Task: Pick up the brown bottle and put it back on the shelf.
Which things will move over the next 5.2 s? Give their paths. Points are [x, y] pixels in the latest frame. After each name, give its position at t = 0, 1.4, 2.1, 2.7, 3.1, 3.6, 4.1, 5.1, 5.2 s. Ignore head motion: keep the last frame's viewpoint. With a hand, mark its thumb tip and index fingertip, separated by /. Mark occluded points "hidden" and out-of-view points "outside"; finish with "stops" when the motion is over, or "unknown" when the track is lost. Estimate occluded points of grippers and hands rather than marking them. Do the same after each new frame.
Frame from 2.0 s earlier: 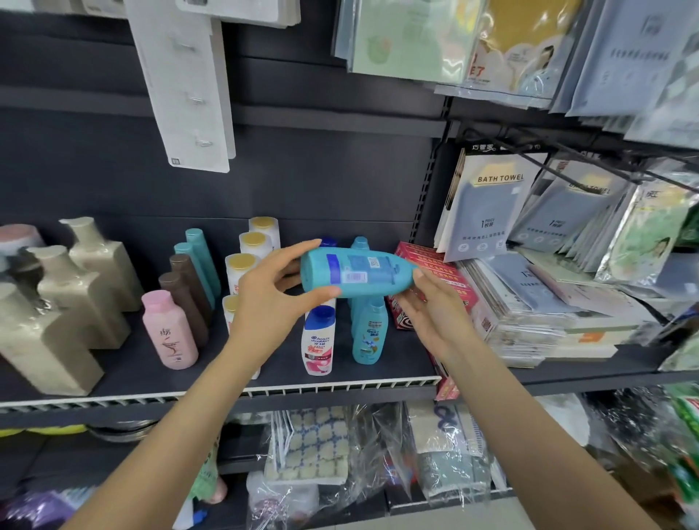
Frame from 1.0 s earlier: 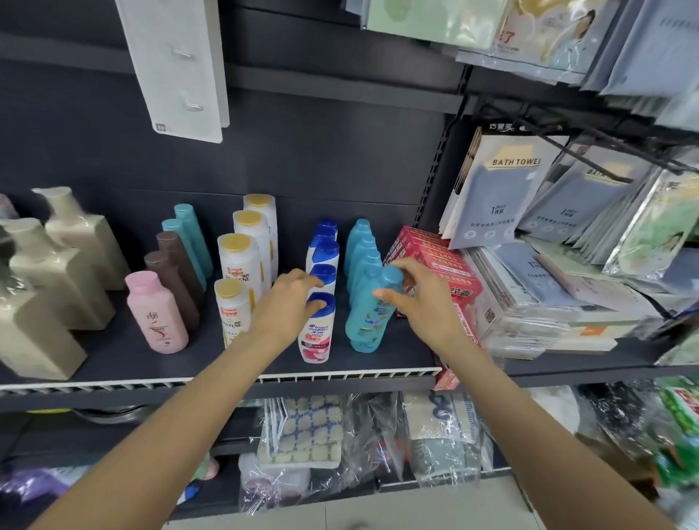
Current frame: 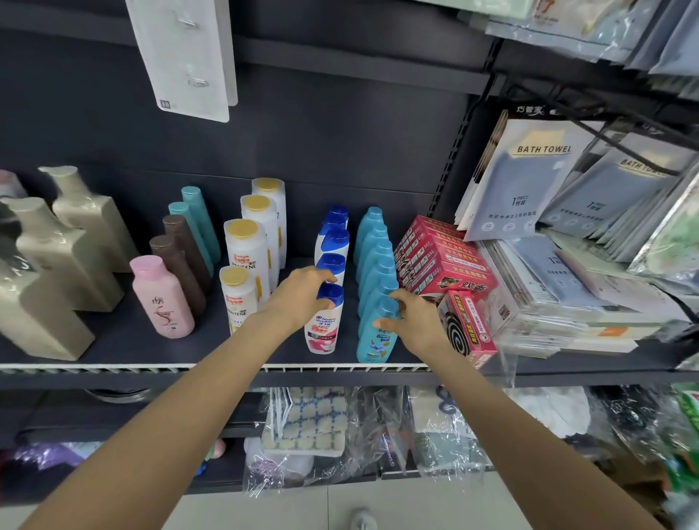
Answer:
white shampoo bottle with blue cap: [323, 321] [323, 228] [328, 227] [330, 237] [329, 277] [326, 312] stops
white shampoo bottle with blue cap: [331, 271] [331, 271] [331, 271] [331, 271] [331, 271] [331, 271] [331, 271] [330, 248] [329, 234]
left hand: [332, 302]/[335, 275] [257, 215]/[263, 206] [266, 233]/[265, 201] [292, 216]/[279, 206] [332, 247]/[311, 234] [343, 287]/[320, 278] [354, 292]/[329, 271] [329, 233]/[323, 212] [320, 215]/[312, 193]
right hand: [375, 322]/[385, 297] [377, 229]/[368, 214] [388, 228]/[384, 210] [376, 243]/[369, 256] [384, 277]/[382, 260] [381, 288]/[379, 272] [381, 274]/[381, 264] [377, 256]/[379, 241] [369, 240]/[370, 237]

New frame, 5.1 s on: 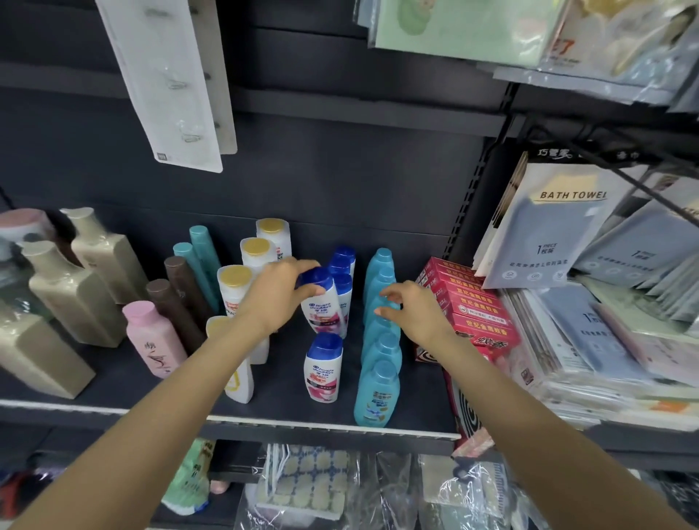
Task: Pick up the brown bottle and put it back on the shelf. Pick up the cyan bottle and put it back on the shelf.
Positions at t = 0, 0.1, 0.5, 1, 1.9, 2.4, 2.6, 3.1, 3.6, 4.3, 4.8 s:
white shampoo bottle with blue cap: [322, 302] [320, 290] [314, 274] [317, 280] [319, 274] [324, 266] [323, 268] [333, 308] [332, 326] stops
white shampoo bottle with blue cap: [342, 292] [342, 292] [342, 292] [342, 292] [342, 292] [342, 292] [342, 292] [342, 292] [342, 292] [338, 291] [334, 278]
left hand: [322, 287]/[319, 262] [309, 270]/[303, 246] [250, 271]/[249, 235] [239, 313]/[242, 263] [246, 272]/[255, 252] [273, 243]/[268, 226] [297, 241]/[289, 220] [340, 298]/[343, 274] [339, 321]/[341, 298] [342, 286]/[343, 265] [334, 267]/[336, 244]
right hand: [376, 309]/[381, 291] [366, 294]/[370, 288] [365, 269]/[348, 285] [376, 290]/[379, 256] [378, 280]/[373, 269] [376, 268]/[369, 287] [384, 282]/[383, 281] [388, 301]/[385, 281] [392, 295]/[387, 285] [382, 298]/[380, 284] [379, 295]/[376, 279]

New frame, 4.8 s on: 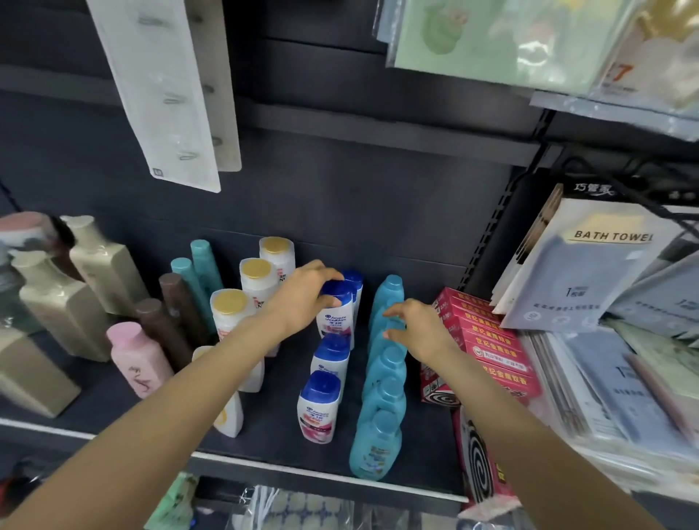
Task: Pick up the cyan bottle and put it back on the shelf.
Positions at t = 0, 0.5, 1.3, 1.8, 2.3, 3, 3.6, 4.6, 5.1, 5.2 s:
white shampoo bottle with blue cap: [336, 309] [324, 279] [292, 317] [292, 317] [334, 289] [332, 298] [334, 322] stops
left hand: [337, 298]/[341, 272] [276, 260]/[278, 220] [246, 331]/[242, 283] [239, 314]/[235, 277] [285, 288]/[282, 255] [336, 285]/[333, 260] [345, 322]/[345, 295] [344, 326]/[341, 301] [348, 297]/[349, 277] [347, 301]/[349, 279]
right hand: [385, 330]/[383, 311] [382, 275]/[359, 294] [373, 333]/[381, 273] [374, 329]/[388, 280] [395, 285]/[382, 301] [386, 329]/[387, 310] [387, 329]/[387, 319] [386, 310]/[388, 288] [386, 313]/[386, 296] [385, 312]/[385, 295]

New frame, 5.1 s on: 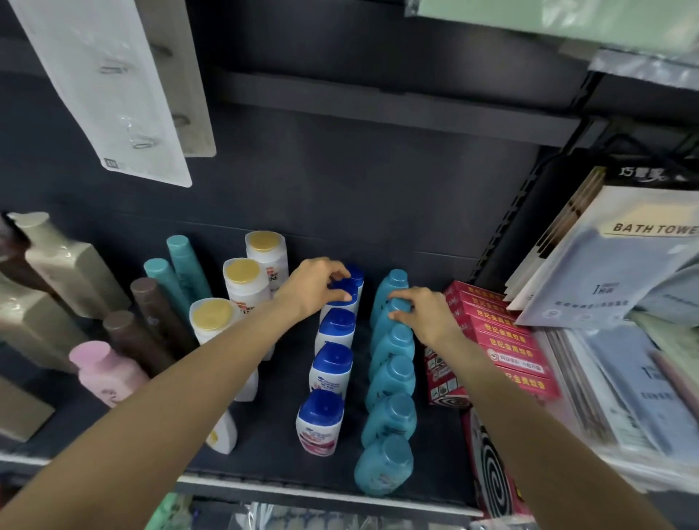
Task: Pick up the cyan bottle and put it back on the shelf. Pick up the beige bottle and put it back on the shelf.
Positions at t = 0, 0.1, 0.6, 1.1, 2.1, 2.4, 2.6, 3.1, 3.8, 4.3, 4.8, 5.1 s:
white shampoo bottle with blue cap: [341, 297] [341, 298] [338, 284] [333, 250] [310, 244] [304, 250] [302, 259] [313, 252] [342, 293] [345, 303] stops
left hand: [348, 298]/[348, 274] [347, 302]/[348, 276] [336, 273]/[338, 251] [281, 235]/[282, 202] [223, 284]/[220, 241] [209, 272]/[212, 237] [202, 272]/[203, 244] [271, 229]/[260, 210] [348, 292]/[341, 270] [350, 309]/[344, 288] [320, 266]/[322, 255] [272, 244]/[275, 226]
right hand: [390, 314]/[389, 293] [390, 313]/[389, 293] [382, 298]/[382, 277] [362, 260]/[338, 290] [341, 274]/[357, 205] [340, 265]/[346, 241] [346, 252]/[337, 273] [361, 288]/[357, 289] [396, 282]/[395, 264] [402, 279]/[394, 273] [362, 272]/[357, 257] [346, 276]/[349, 258]

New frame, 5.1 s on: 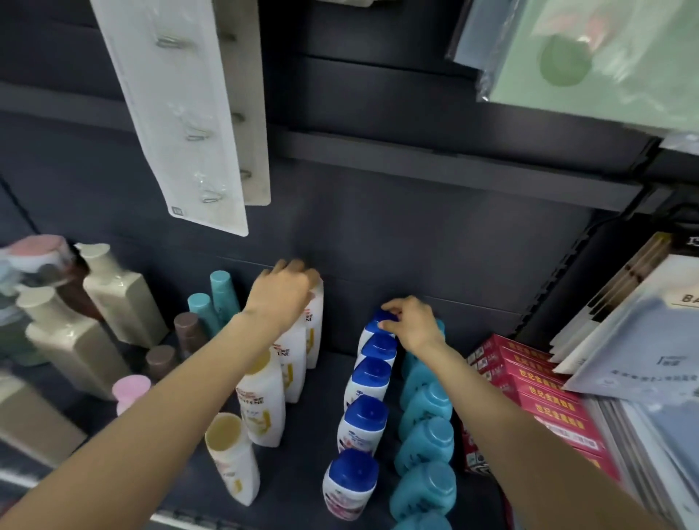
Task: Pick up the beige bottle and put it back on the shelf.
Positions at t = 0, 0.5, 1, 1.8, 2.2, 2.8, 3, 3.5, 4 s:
white shampoo bottle with blue cap: [378, 328] [367, 311] [373, 283] [350, 312] [333, 313] [346, 299] [357, 302] [382, 291] [378, 319]
left hand: [311, 287]/[315, 269] [310, 288]/[314, 274] [339, 314]/[338, 281] [281, 322]/[285, 285] [269, 335]/[256, 285] [271, 292]/[285, 287] [289, 288]/[306, 303] [324, 294]/[328, 292] [319, 307]/[322, 279]
right hand: [382, 323]/[384, 304] [377, 288]/[379, 269] [428, 263]/[426, 250] [411, 326]/[405, 303] [396, 331]/[401, 296] [405, 325]/[408, 290] [413, 315]/[424, 280] [401, 266]/[419, 247] [375, 305]/[387, 290]

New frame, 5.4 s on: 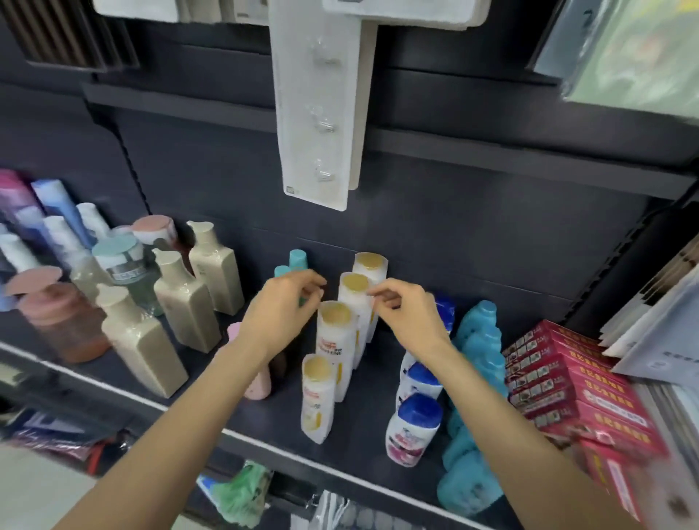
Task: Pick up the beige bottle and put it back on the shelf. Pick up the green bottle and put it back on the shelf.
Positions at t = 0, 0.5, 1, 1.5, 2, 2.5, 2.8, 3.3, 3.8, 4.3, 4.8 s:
white Pantene bottle with gold cap: [318, 398] [317, 401] [303, 382] [320, 354] [299, 335] [304, 317] [303, 312] [293, 304] [292, 302] [302, 318] [311, 322]
left hand: [317, 290]/[325, 283] [233, 356]/[245, 318] [247, 363]/[265, 328] [280, 395]/[285, 369] [247, 362]/[252, 325] [248, 337]/[239, 296] [220, 296]/[241, 299] [207, 295]/[216, 268] [205, 297]/[212, 264] [224, 305]/[246, 316] [246, 327]/[258, 343]
right hand: [377, 301]/[366, 294] [296, 382]/[311, 346] [296, 355]/[309, 333] [324, 327]/[342, 299] [308, 334]/[321, 317] [325, 326]/[332, 320] [325, 338]/[332, 311] [324, 324]/[329, 304] [325, 332]/[330, 302] [339, 320]/[348, 311] [343, 318]/[353, 302]

